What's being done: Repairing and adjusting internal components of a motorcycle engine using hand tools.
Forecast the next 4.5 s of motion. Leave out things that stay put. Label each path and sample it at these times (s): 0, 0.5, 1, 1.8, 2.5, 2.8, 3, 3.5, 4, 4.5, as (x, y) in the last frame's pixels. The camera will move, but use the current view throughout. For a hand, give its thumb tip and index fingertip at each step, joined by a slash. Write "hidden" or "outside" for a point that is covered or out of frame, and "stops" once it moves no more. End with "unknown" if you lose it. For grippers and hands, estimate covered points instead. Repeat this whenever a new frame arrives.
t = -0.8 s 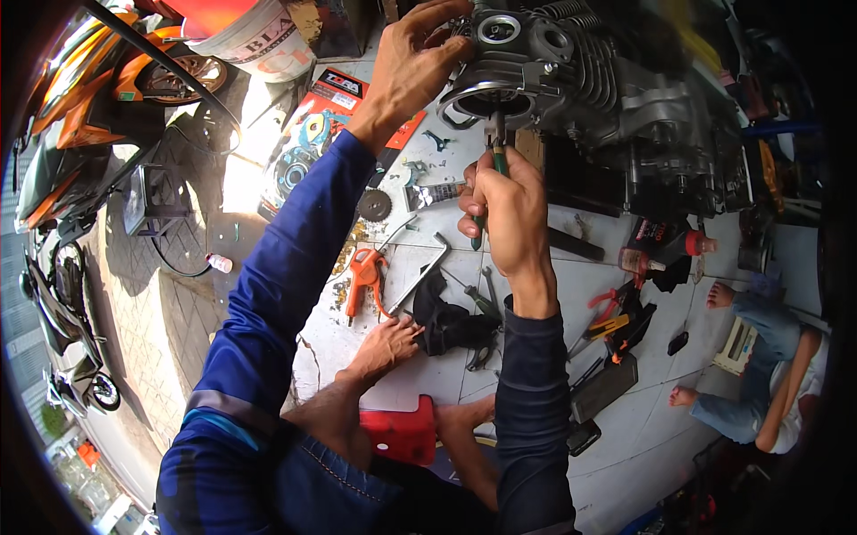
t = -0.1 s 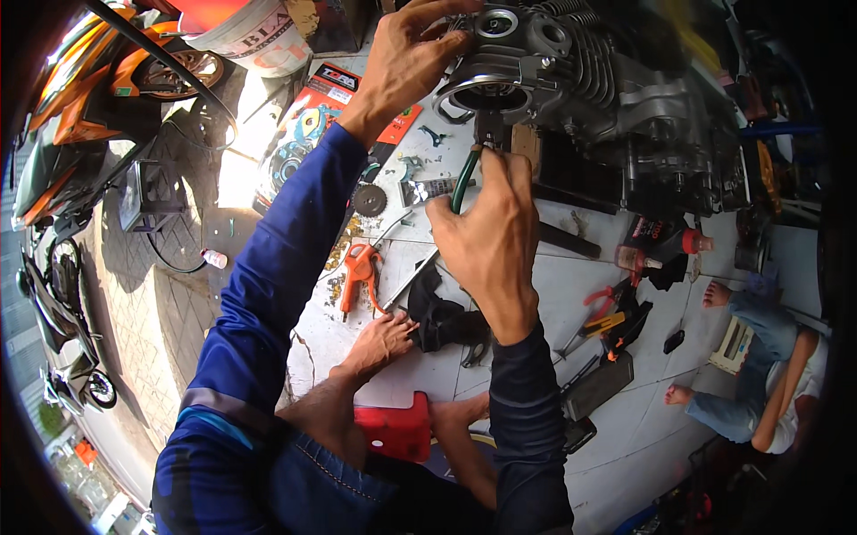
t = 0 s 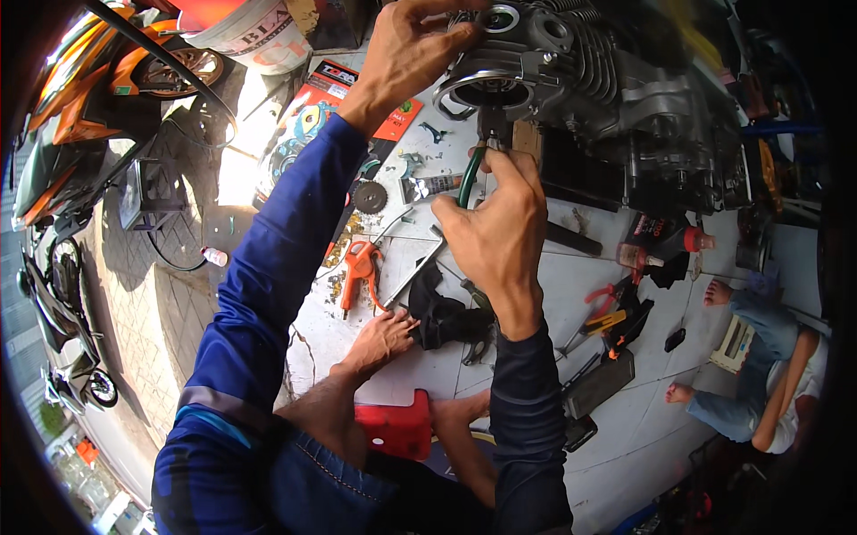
left hand: (471, 25)/(474, 14) (481, 2)/outside (481, 4)/outside (476, 1)/outside (474, 4)/outside (474, 4)/outside (460, 1)/outside (435, 69)/(448, 59) (443, 74)/(449, 59) (418, 26)/(413, 11)
right hand: (460, 194)/(486, 156) (442, 190)/(476, 163) (513, 165)/(455, 133) (491, 183)/(452, 140) (509, 182)/(462, 136) (498, 181)/(447, 137) (507, 178)/(463, 133) (504, 178)/(454, 141) stops

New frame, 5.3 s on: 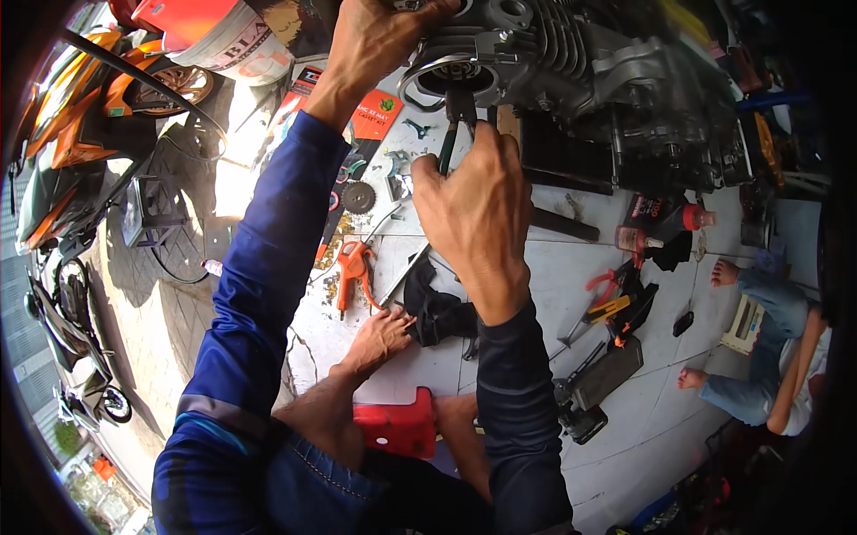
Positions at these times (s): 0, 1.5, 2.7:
green-handled pliers: (459, 134) (452, 142) (440, 138)
right hand: (438, 166)/(472, 145) (424, 175)/(466, 152) (405, 175)/(458, 141)

